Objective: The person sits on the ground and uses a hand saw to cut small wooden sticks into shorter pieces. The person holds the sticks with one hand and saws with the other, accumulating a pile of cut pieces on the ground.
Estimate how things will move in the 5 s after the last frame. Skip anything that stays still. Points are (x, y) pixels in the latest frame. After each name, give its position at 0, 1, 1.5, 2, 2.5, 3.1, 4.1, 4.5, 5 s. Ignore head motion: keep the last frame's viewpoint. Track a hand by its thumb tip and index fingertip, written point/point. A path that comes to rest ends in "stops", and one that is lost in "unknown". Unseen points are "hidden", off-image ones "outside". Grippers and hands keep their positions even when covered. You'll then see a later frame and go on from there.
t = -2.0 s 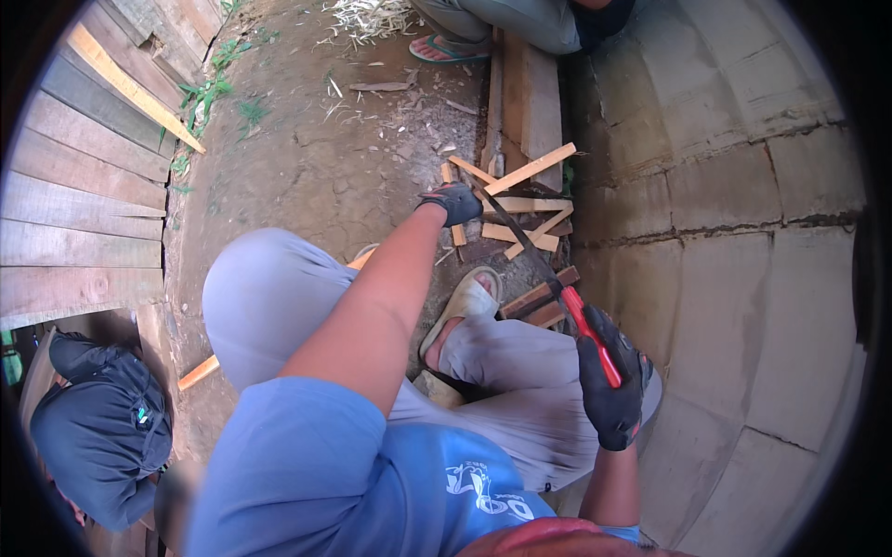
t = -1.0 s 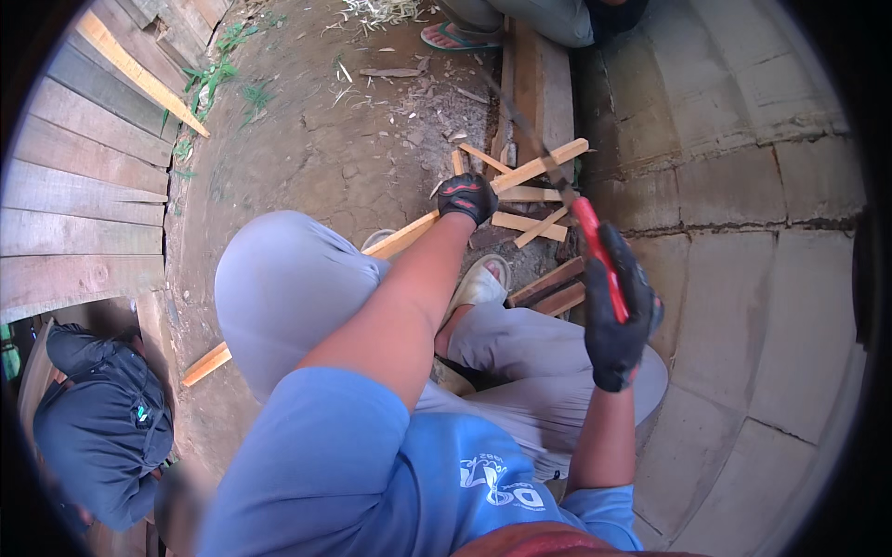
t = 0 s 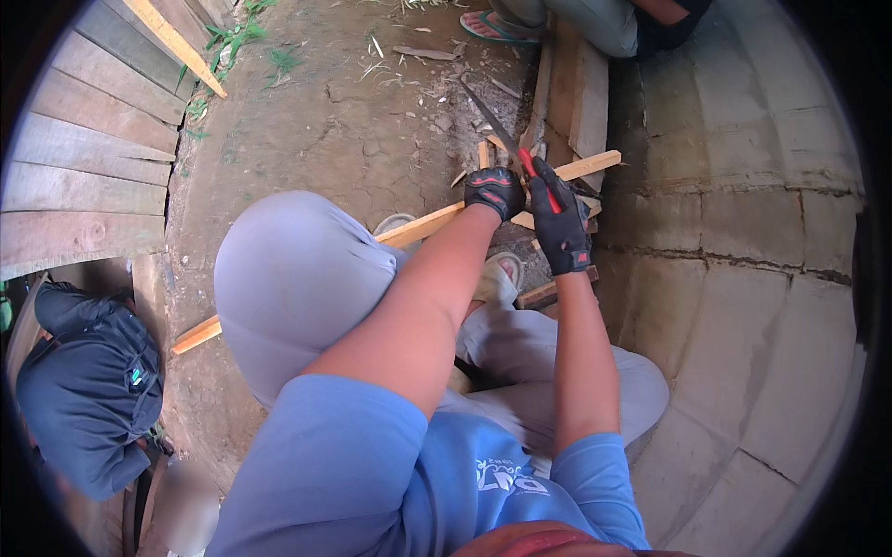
red-handled hand saw: (510, 143) (609, 275) (619, 278) (604, 287) (597, 284) (642, 291) (507, 136) stops
long light wooden stick: (432, 221) (437, 215) (434, 210) (435, 210) (434, 211) (415, 215) (428, 221) (435, 219) (420, 222)
right hand: (537, 182)/(539, 164) (642, 346)/(646, 316) (642, 340)/(648, 310) (634, 345)/(638, 316) (630, 352)/(632, 325) (659, 382)/(670, 353) (534, 159)/(539, 144) (529, 164)/(533, 150) (525, 169)/(527, 150)

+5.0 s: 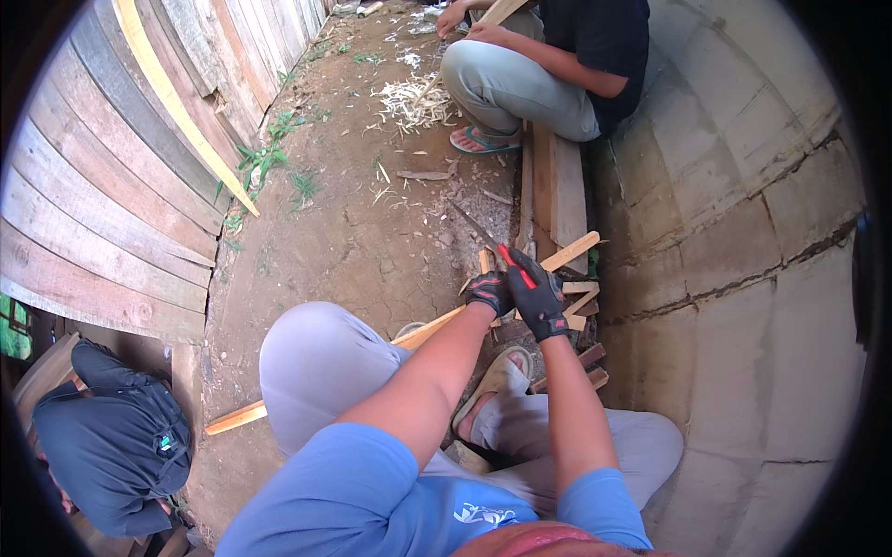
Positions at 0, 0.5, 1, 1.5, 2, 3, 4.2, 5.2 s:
red-handled hand saw: (492, 242) (499, 241) (500, 242) (498, 243) (500, 242) (508, 254) (569, 293) (531, 283)
right hand: (515, 269)/(516, 253) (515, 273)/(518, 256) (515, 274)/(517, 255) (514, 274)/(516, 255) (515, 276)/(518, 257) (526, 290)/(527, 271) (614, 337)/(620, 311) (567, 316)/(565, 298)

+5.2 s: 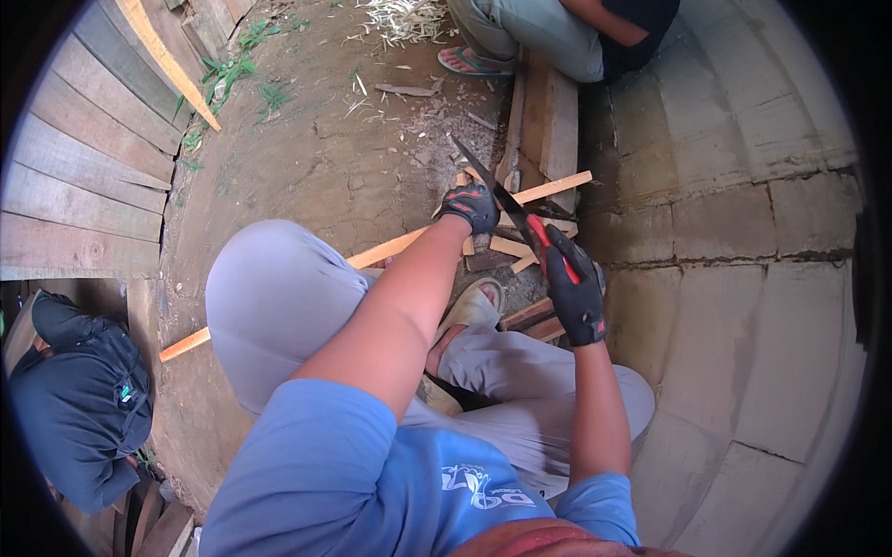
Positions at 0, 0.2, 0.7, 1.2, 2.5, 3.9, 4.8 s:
red-handled hand saw: (516, 212) (570, 289) (582, 279) (577, 305) (507, 190) (539, 197) (537, 200)
long light wooden stick: (406, 242) (404, 239) (404, 240) (409, 244) (401, 244) (410, 210) (409, 232)
left hand: (490, 205)/(481, 201) (489, 205)/(478, 201) (489, 210)/(476, 203) (488, 211)/(478, 207) (491, 211)/(480, 207) (484, 193)/(467, 184) (498, 208)/(476, 198)
right hand: (552, 252)/(551, 232) (610, 343)/(610, 320) (616, 353)/(622, 330) (606, 368)/(611, 342) (529, 235)/(530, 218) (550, 228)/(547, 202) (550, 234)/(548, 210)

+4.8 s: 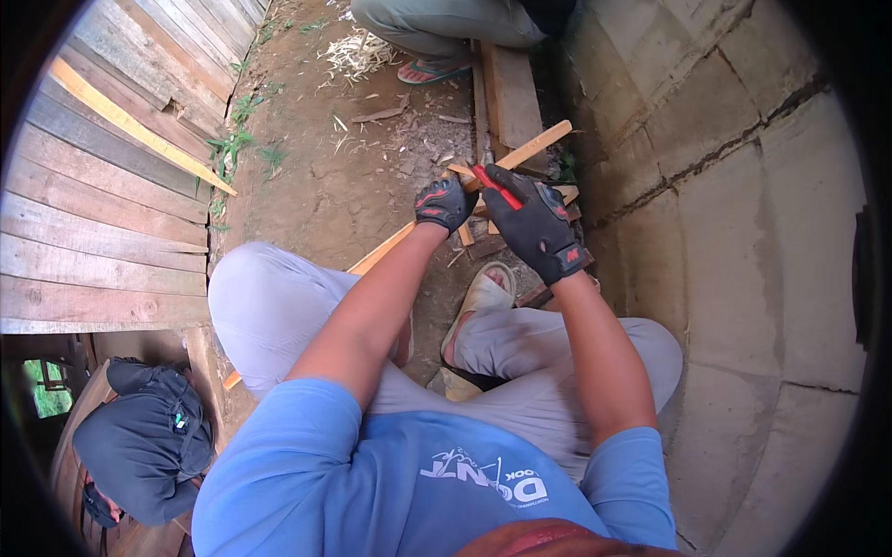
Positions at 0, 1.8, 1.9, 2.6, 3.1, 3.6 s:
long light wooden stick: (400, 237) (393, 242) (392, 238) (402, 238) (428, 230) (429, 231)
left hand: (475, 192)/(455, 189) (448, 250)/(433, 232) (447, 257)/(434, 240) (455, 222)/(438, 212) (485, 217)/(468, 214) (497, 207)/(481, 213)

